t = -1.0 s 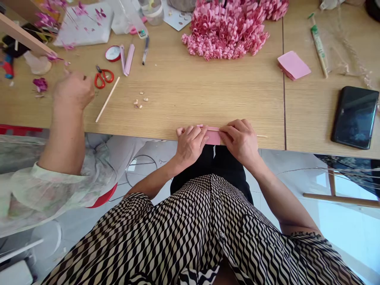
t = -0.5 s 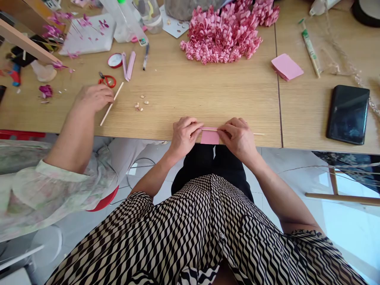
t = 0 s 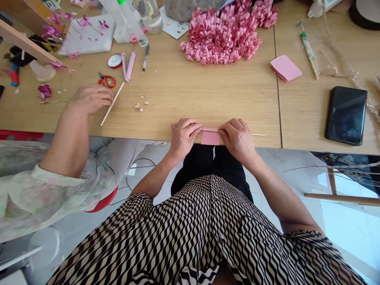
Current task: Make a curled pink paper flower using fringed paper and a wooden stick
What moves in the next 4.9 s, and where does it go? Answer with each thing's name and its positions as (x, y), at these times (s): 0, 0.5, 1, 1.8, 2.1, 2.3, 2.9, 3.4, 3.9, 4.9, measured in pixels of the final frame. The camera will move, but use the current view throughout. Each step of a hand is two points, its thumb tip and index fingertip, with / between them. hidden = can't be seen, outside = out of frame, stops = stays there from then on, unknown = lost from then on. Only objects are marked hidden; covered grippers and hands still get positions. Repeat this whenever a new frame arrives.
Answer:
thin wooden stick: (232, 131) (233, 132) (232, 131) (239, 135) (238, 135) (238, 135) (223, 126) (213, 125) stops
pink fringed paper piece: (211, 137) (210, 137) (209, 138) (210, 137) (210, 137) (211, 135) (208, 137) (205, 138) (204, 136) (203, 135)
right hand: (221, 129)/(219, 131) (223, 128)/(221, 133) (221, 128)/(218, 132) (228, 132)/(226, 135) (229, 132)/(226, 135) (228, 131)/(225, 135) (211, 127)/(211, 125) (201, 126)/(200, 126) (203, 126)/(204, 128) (202, 126)/(204, 128)

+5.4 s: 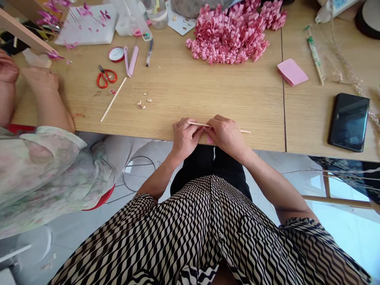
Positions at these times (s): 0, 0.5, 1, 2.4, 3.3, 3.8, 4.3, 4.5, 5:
thin wooden stick: (220, 127) (233, 126) (237, 133) (237, 142) (234, 143) (233, 143) (234, 144) stops
left hand: (205, 128)/(204, 128) (208, 129)/(205, 126) (206, 129)/(205, 128) (203, 145)/(205, 142) (205, 142)/(206, 143) (204, 143)/(205, 145) (204, 146)/(207, 141) (206, 144)/(208, 138) (206, 142)/(207, 136)
right hand: (207, 127)/(209, 129) (222, 125)/(218, 124) (228, 130)/(222, 127) (226, 140)/(218, 144) (213, 135)/(208, 134) (206, 134)/(207, 133) (206, 135)/(207, 133) (207, 133)/(209, 135) (213, 134)/(210, 134)

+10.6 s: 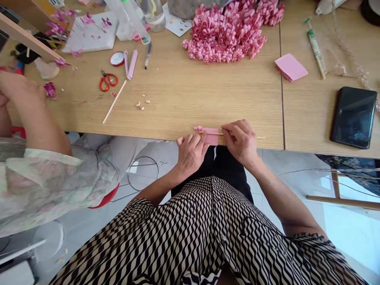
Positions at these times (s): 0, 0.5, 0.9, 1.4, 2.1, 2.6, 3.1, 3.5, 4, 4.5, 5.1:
thin wooden stick: (233, 135) (233, 134) (233, 133) (232, 131) (235, 130) (234, 130) (235, 130) (243, 130) (242, 131) (233, 137) (233, 140)
left hand: (210, 140)/(208, 129) (210, 138)/(208, 128) (210, 138)/(209, 128) (200, 127)/(204, 121) (204, 128)/(205, 129) (204, 128)/(203, 125) (205, 128)/(203, 126) (202, 127)/(203, 126) (203, 126)/(203, 127) (194, 147)/(196, 144) (200, 146)/(202, 143)
right hand: (226, 129)/(221, 129) (225, 129)/(221, 129) (225, 130)/(219, 128) (222, 128)/(219, 131) (224, 128)/(222, 131) (224, 128)/(223, 132) (223, 127)/(224, 130) (234, 129)/(231, 132) (231, 129)/(229, 133) (223, 135)/(222, 139) (222, 137)/(221, 142)

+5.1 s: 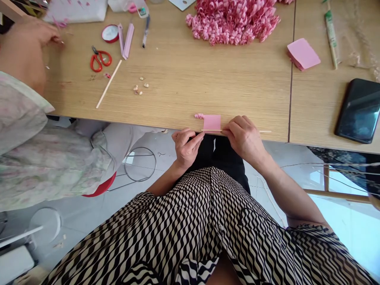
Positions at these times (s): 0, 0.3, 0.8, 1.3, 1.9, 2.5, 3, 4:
left hand: (201, 137)/(204, 134) (201, 135)/(204, 131) (207, 133)/(207, 126) (208, 133)/(207, 122) (208, 133)/(208, 125) (211, 127)/(209, 119) (212, 129)/(210, 121) (210, 133)/(209, 121)
right hand: (226, 128)/(224, 133) (226, 128)/(224, 134) (225, 127)/(221, 129) (226, 127)/(218, 129) (225, 126)/(219, 128) (237, 111)/(230, 108) (252, 104)/(244, 105) (230, 122)/(220, 124)

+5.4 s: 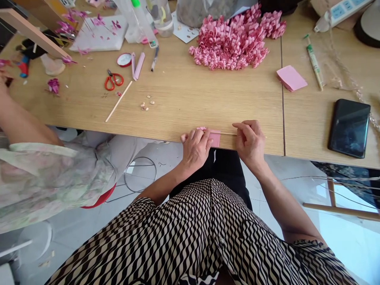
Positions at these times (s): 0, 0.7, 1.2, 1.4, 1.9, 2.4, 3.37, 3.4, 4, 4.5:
left hand: (212, 141)/(209, 131) (211, 142)/(209, 132) (211, 142)/(209, 132) (211, 141)/(210, 132) (210, 139)/(210, 132) (205, 130)/(207, 129) stops
right hand: (241, 130)/(232, 126) (239, 131)/(231, 126) (238, 132)/(230, 127) (237, 132)/(229, 127) (228, 133)/(225, 133) (227, 133)/(225, 134) (228, 132)/(226, 135) (229, 132)/(227, 135) (234, 132)/(232, 135) (234, 132)/(231, 136)

